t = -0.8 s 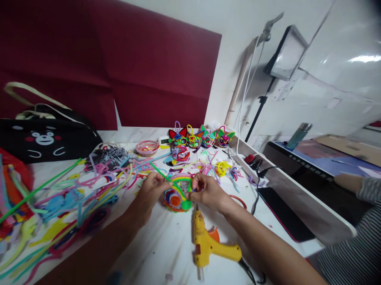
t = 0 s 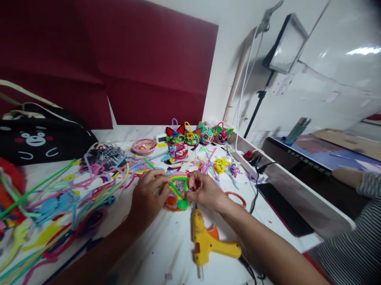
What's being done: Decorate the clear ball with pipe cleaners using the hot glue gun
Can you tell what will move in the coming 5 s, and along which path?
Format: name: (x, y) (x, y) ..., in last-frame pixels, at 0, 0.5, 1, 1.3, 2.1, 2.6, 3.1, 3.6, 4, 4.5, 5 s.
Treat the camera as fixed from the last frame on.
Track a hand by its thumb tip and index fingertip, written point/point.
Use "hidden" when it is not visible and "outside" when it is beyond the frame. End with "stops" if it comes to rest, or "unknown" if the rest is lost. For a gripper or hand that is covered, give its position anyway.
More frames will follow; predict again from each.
orange-handled scissors: (232, 199) (232, 199) (232, 199) (232, 199) (232, 199) (232, 199) (232, 199) (224, 200) (227, 200) (233, 189) (198, 182)
left hand: (166, 182)/(171, 183) (166, 194)/(174, 187) (168, 201)/(178, 193) (169, 201)/(178, 194) (171, 200)/(176, 195) (170, 200)/(177, 195) (171, 200)/(178, 196) (170, 200)/(177, 196) (171, 200)/(177, 195) (171, 201)/(177, 196) (174, 204)/(180, 200)
right hand: (183, 198)/(191, 188) (183, 198)/(192, 188) (182, 198)/(192, 189) (183, 197)/(193, 190) (199, 203)/(200, 203) (215, 251)/(205, 242) (212, 246)/(205, 238) (234, 207)/(227, 197) (232, 210)/(231, 200) (232, 204)/(231, 191) (208, 188)/(202, 185)

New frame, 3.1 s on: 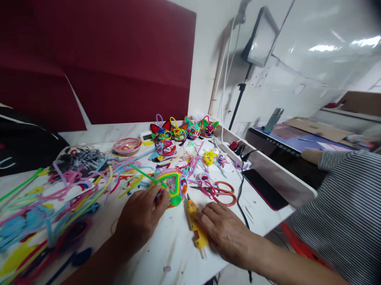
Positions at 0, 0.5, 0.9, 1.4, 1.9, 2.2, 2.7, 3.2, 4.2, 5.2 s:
green pipe cleaner: (153, 180) (154, 179) (153, 179) (153, 180) (152, 180) (152, 180) (151, 181) (151, 179) (126, 203) hidden
orange-handled scissors: (215, 191) (213, 190) (215, 189) (220, 178) (186, 176) (183, 177) (181, 176) (181, 173) (183, 171) (206, 173)
right hand: (205, 234)/(198, 228) (223, 195)/(216, 187) (221, 198)/(220, 190) (220, 193)/(219, 181) (198, 181)/(192, 179) (198, 180)/(194, 179) (194, 178)/(188, 178) (190, 175)/(185, 174) (186, 173)/(187, 172) (207, 177)/(206, 172)

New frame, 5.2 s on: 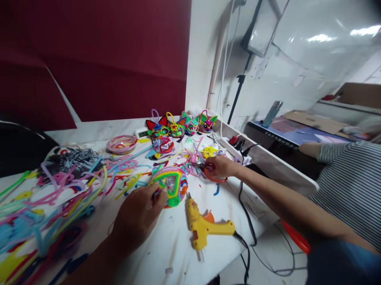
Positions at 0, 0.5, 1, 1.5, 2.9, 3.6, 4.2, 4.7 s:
left hand: (159, 198)/(166, 193) (158, 200)/(166, 194) (156, 201)/(165, 194) (153, 196)/(167, 192) (154, 204)/(168, 191) (153, 203)/(168, 191) (155, 204)/(166, 193) (159, 204)/(166, 193)
right hand: (208, 174)/(206, 168) (195, 189)/(182, 185) (182, 202)/(171, 195) (184, 198)/(171, 191) (194, 192)/(181, 191) (187, 201)/(175, 198) (199, 195)/(185, 193) (204, 218)/(199, 216)

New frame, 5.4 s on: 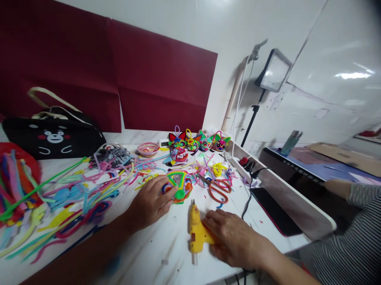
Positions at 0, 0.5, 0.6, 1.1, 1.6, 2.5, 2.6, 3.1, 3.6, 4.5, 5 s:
yellow hot glue gun: (200, 232) (200, 234) (198, 232) (202, 235) (195, 224) (194, 219) (194, 219) (196, 218) (192, 219) stops
right hand: (214, 249)/(203, 230) (210, 245)/(200, 229) (208, 250)/(196, 230) (218, 249)/(209, 235) (198, 237)/(194, 219) (196, 230)/(191, 217) (196, 230)/(192, 217) (198, 229)/(195, 215) (196, 230)/(192, 217) (199, 230)/(195, 217) (199, 229)/(195, 218)

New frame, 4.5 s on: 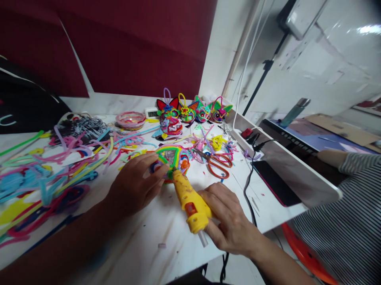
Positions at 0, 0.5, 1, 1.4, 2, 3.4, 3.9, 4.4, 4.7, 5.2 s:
yellow hot glue gun: (193, 205) (193, 207) (197, 207) (207, 207) (197, 209) stops
left hand: (159, 178)/(169, 170) (158, 178)/(168, 169) (158, 178)/(166, 171) (159, 179)/(167, 172) (159, 180)/(168, 172) (158, 180)/(168, 171) (153, 176)/(164, 164) stops
right hand: (200, 219)/(194, 202) (200, 218)/(194, 203) (204, 220)/(196, 200) (213, 216)/(207, 196) (205, 216)/(198, 197) (185, 176)/(175, 171) (185, 174)/(176, 170) (185, 176)/(177, 171) stops

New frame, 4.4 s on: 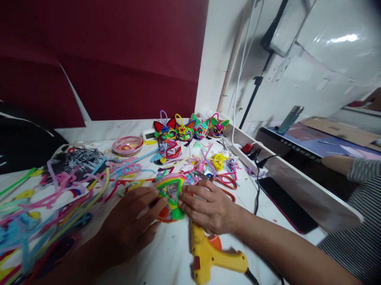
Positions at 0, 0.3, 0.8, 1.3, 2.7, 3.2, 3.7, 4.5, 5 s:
yellow hot glue gun: (207, 256) (207, 256) (207, 256) (207, 256) (207, 256) (207, 256) (203, 251) (227, 206) (216, 190)
left hand: (152, 215)/(166, 206) (153, 218)/(165, 206) (153, 217)/(167, 205) (157, 219)/(168, 209) (161, 224)/(172, 212) (159, 222)/(170, 212) (157, 221)/(169, 212) (159, 225)/(167, 214) (161, 225)/(166, 217)
right hand: (191, 217)/(181, 208) (190, 217)/(181, 210) (192, 219)/(181, 208) (194, 218)/(183, 209) (195, 216)/(181, 205) (205, 211)/(189, 206) (216, 270)/(207, 248) (236, 223)/(225, 200) (228, 204)/(218, 186)

